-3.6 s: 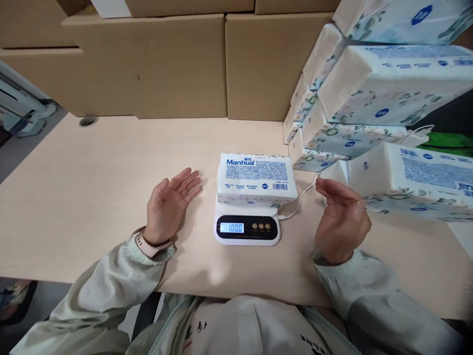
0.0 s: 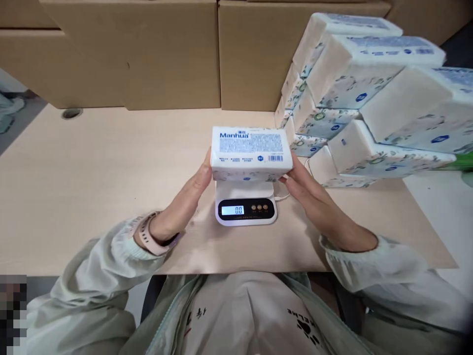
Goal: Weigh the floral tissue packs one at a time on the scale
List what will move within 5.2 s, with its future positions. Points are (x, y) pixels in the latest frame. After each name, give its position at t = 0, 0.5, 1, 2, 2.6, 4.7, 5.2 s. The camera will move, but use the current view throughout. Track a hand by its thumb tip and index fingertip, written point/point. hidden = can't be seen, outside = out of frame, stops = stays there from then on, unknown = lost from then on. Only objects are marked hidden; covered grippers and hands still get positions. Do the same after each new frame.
floral Manhua tissue pack: (250, 153) (250, 161) (250, 161) (250, 161) (247, 158) (153, 105) (153, 105)
floral Manhua tissue pack: (427, 106) (427, 106) (427, 106) (427, 106) (427, 106) (288, 136) (251, 160)
left hand: (218, 161)/(230, 138) (175, 164)/(198, 155) (169, 161)/(200, 157) (171, 165)/(205, 160) (200, 175)/(227, 160) (229, 172)/(259, 134) (202, 192)/(212, 158)
right hand: (283, 181)/(275, 146) (334, 180)/(325, 160) (319, 174)/(313, 168) (305, 179)/(301, 170) (280, 176)/(270, 152) (325, 189)/(346, 132) (291, 183)/(288, 152)

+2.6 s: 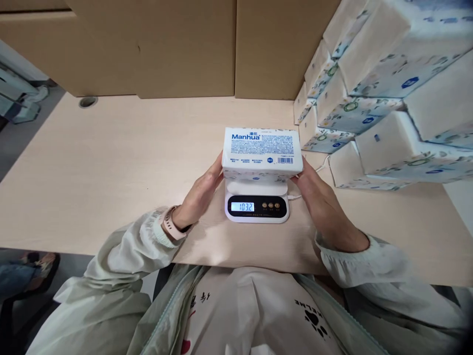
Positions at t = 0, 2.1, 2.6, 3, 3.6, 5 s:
floral Manhua tissue pack: (262, 154) (163, 94) stops
floral Manhua tissue pack: (445, 104) (318, 130) (265, 155) stops
left hand: (211, 171)/(239, 155) (247, 175)/(282, 128) (212, 188)/(223, 153) (194, 176)/(213, 153) unknown
right hand: (298, 175)/(287, 147) (354, 195)/(390, 127) (310, 183)/(308, 148) (342, 168)/(322, 155) (339, 170)/(317, 159) (339, 170)/(316, 160)

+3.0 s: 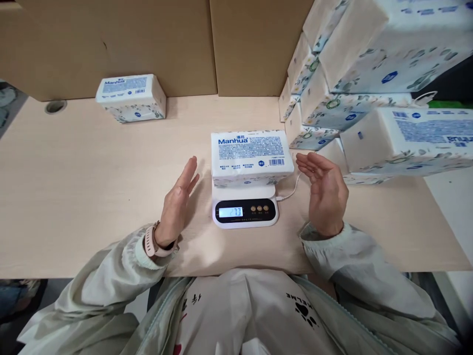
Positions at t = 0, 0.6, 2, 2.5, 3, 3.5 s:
right hand: (326, 169)/(307, 156) (323, 171)/(303, 160) (324, 171)/(301, 161) (325, 172)/(303, 163) (325, 173)/(303, 174) (328, 173)/(305, 175)

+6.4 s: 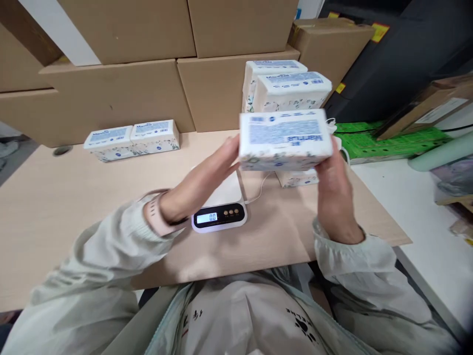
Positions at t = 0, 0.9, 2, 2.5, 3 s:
floral Manhua tissue pack: (285, 139) (214, 172) stops
right hand: (317, 171)/(322, 133) (268, 170)/(259, 161) (271, 173)/(258, 174) (273, 172)/(260, 180) (273, 173)/(260, 181)

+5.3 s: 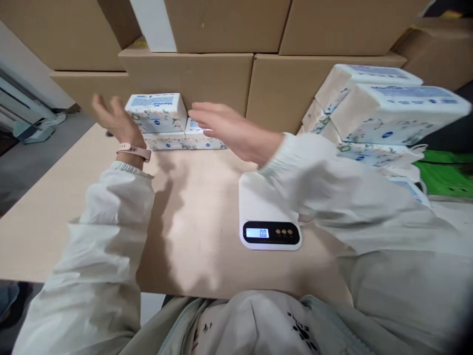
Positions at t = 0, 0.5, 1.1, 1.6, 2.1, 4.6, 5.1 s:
floral Manhua tissue pack: (406, 190) (406, 190) (327, 177) (272, 187) (272, 187) (206, 108) (210, 111)

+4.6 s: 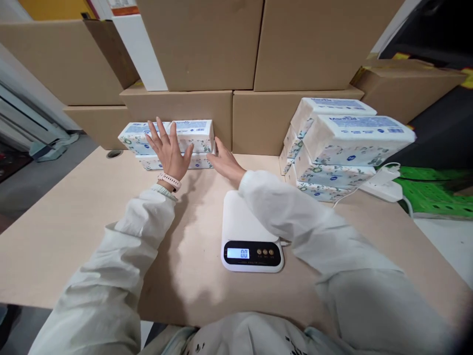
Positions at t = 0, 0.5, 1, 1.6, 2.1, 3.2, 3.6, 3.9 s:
floral Manhua tissue pack: (356, 140) (357, 140) (262, 196) (253, 206) (253, 206) (253, 206) (247, 202) (191, 112)
right hand: (204, 154)/(206, 135) (447, 128)/(397, 123) (293, 223)/(287, 187) (332, 221)/(321, 201) (315, 220)/(309, 212) (303, 223)/(295, 212) (268, 226)/(267, 191) unknown

